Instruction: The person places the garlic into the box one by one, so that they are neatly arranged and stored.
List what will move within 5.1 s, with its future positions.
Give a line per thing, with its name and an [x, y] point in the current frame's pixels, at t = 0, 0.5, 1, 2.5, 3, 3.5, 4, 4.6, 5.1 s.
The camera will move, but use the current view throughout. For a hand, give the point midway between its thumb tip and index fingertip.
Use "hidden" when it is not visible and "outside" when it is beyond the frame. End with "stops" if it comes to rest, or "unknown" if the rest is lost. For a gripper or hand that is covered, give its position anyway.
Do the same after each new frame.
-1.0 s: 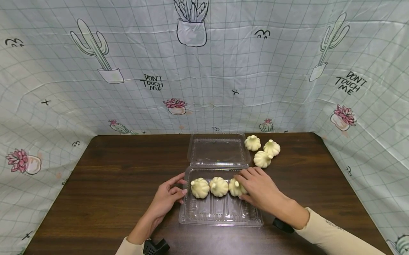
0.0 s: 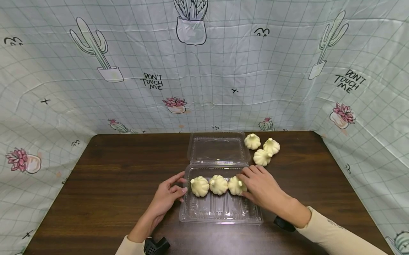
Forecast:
white garlic bulb: [272, 147] [272, 147] [272, 147] [272, 147] [272, 147] [272, 147] [272, 146] [273, 148] [281, 148]
right hand: [241, 184] [242, 180] [259, 164] [277, 147] [275, 145] [273, 145] [272, 145] [273, 147] [280, 148]

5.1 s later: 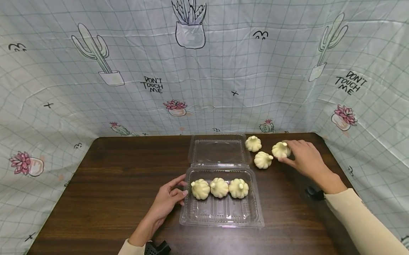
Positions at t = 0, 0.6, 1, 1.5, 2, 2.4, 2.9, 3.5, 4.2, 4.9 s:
white garlic bulb: [281, 151] [275, 155] [259, 166] [235, 185] [219, 193] [211, 200] [208, 204] [204, 208] [202, 210] [201, 211]
right hand: [281, 150] [275, 155] [259, 166] [236, 183] [220, 193] [214, 198] [210, 203] [207, 205] [204, 207] [203, 206]

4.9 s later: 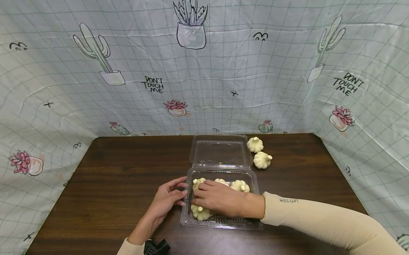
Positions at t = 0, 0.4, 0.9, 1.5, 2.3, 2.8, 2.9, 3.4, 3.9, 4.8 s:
right hand: [203, 205] [206, 200] [228, 181] [261, 160] [270, 158] [268, 159] [267, 159] [264, 161] [261, 162] [265, 161]

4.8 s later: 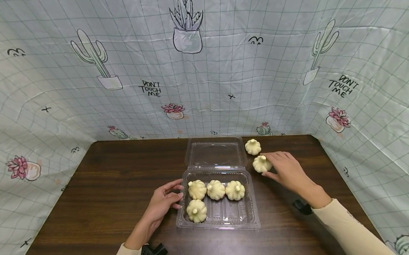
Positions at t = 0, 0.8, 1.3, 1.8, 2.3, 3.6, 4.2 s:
white garlic bulb: [262, 164] [245, 175] [227, 195] [222, 207] [220, 210] stops
right hand: [263, 163] [247, 176] [229, 195] [223, 205] [221, 208] stops

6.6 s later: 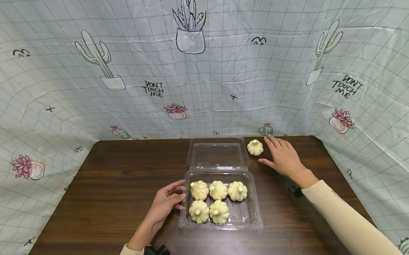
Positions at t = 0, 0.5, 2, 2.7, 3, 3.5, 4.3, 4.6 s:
white garlic bulb: [255, 147] [255, 147] [257, 150] [261, 157] [261, 160] [256, 170] [242, 191] [240, 198]
right hand: [264, 148] [261, 146] [257, 149] [260, 155] [261, 158] [256, 168] [244, 188] [241, 196]

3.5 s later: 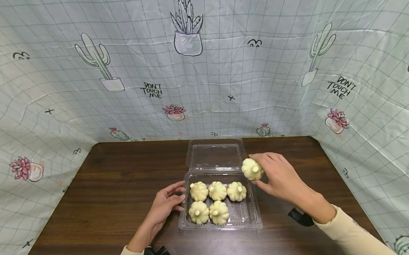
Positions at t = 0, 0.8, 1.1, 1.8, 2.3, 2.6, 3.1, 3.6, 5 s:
white garlic bulb: [252, 169] [239, 190] [237, 196] [239, 205] [239, 207] [238, 208] [238, 210] [238, 210] [239, 213]
right hand: [253, 168] [242, 188] [238, 196] [240, 202] [239, 204] [239, 204] [240, 206] [239, 208] [237, 212]

